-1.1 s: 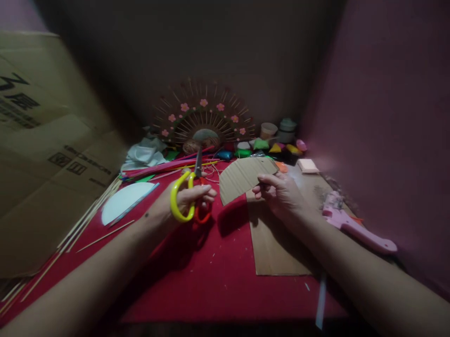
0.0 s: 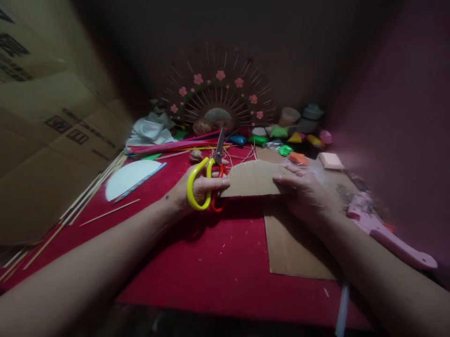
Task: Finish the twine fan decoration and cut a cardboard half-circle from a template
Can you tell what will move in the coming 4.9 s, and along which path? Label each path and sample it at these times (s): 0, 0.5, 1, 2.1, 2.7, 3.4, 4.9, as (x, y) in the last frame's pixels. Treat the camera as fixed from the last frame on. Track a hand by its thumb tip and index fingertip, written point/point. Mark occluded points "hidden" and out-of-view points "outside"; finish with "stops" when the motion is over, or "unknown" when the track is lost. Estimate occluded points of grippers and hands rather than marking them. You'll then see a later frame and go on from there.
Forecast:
scissors with yellow and red handles: (213, 168) (214, 167) (210, 168) (226, 182) (228, 183) (230, 187) (229, 188)
brown cardboard half-circle: (254, 179) (254, 179) (258, 163) (309, 143) (303, 150) (306, 153) (299, 165)
left hand: (233, 182)/(229, 164) (231, 182)/(228, 162) (233, 179)/(224, 163) (227, 200)/(235, 175) (227, 198)/(235, 181) (227, 198)/(234, 178) (227, 198)/(233, 170)
right hand: (274, 177)/(275, 166) (277, 173)/(278, 167) (271, 176)/(268, 183) (293, 145)/(278, 146) (288, 151)/(281, 150) (270, 153)/(273, 146) (264, 161)/(270, 158)

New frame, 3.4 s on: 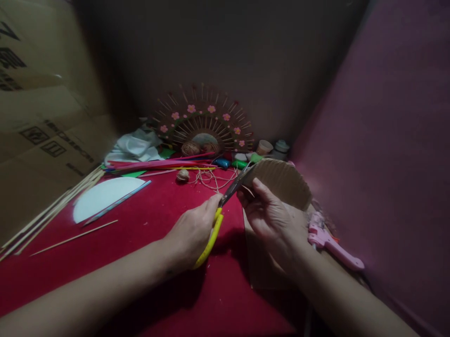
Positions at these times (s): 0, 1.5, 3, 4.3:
scissors with yellow and red handles: (219, 208) (219, 209) (212, 197) (219, 211)
brown cardboard half-circle: (278, 183) (275, 192) (269, 192) (268, 193)
left hand: (216, 219)/(222, 200) (217, 219)/(222, 193) (210, 209)/(213, 194) (213, 222)/(216, 212)
right hand: (254, 181)/(256, 176) (249, 187)/(253, 185) (247, 188)/(249, 188) (247, 190)/(249, 184)

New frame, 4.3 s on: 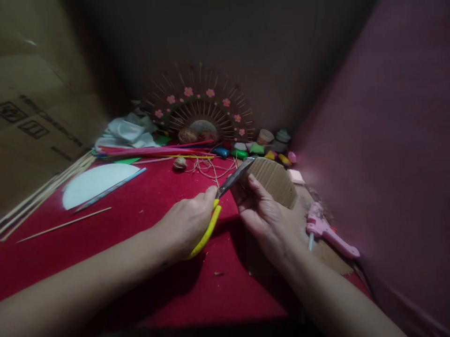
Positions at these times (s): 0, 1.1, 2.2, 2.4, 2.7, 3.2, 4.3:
left hand: (211, 210)/(214, 200) (215, 206)/(218, 196) (213, 209)/(216, 201) (212, 212)/(214, 206) (213, 216)/(215, 205) (206, 221)/(212, 205) (206, 210)/(210, 202)
right hand: (247, 178)/(249, 172) (246, 183)/(248, 177) (246, 185)/(249, 179) (245, 187)/(248, 180) (243, 188)/(245, 181) (243, 188)/(245, 182) (245, 183)/(250, 179)

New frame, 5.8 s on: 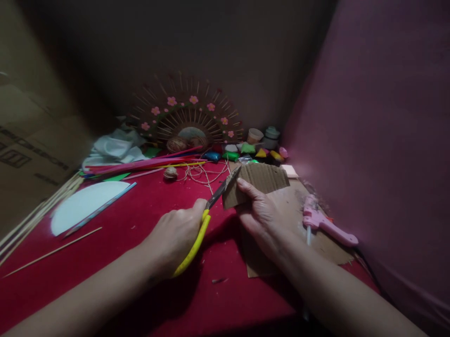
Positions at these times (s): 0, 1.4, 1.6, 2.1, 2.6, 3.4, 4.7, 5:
brown cardboard half-circle: (255, 183) (254, 182) (251, 184) (250, 186) (250, 188) (248, 189) (249, 192) (249, 193)
left hand: (200, 220)/(203, 215) (207, 222)/(211, 208) (206, 220)/(210, 207) (209, 220)/(211, 200) (209, 219)/(211, 205) (199, 228)/(206, 212) stops
right hand: (237, 182)/(239, 176) (246, 176)/(248, 170) (243, 179)/(244, 171) (245, 181)/(245, 172) (242, 182)/(240, 173) (242, 184)/(242, 177) stops

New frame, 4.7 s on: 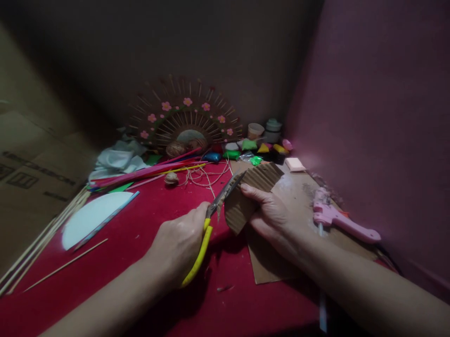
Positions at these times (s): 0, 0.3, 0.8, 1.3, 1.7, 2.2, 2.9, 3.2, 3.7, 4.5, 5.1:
brown cardboard half-circle: (249, 193) (249, 193) (249, 196) (246, 196) (247, 197) (250, 196) (244, 202) (244, 203) (246, 205) (242, 209) (242, 210)
left hand: (205, 226)/(210, 215) (202, 229)/(208, 213) (197, 232)/(202, 228) (204, 228)/(209, 217) (202, 231)/(208, 219) (206, 232)/(212, 224) (205, 230)/(213, 211) (203, 234)/(210, 217) (202, 232)/(205, 230) (204, 227)/(207, 220) (197, 233)/(202, 229)
right hand: (241, 187)/(243, 180) (240, 188)/(242, 180) (239, 191)/(240, 183) (241, 188)/(242, 181) (240, 188)/(242, 182) (249, 180)/(246, 176) (242, 188)/(240, 181) (241, 188)/(238, 183) (242, 184)/(241, 182) (237, 195)/(234, 190) (236, 194)/(234, 184)

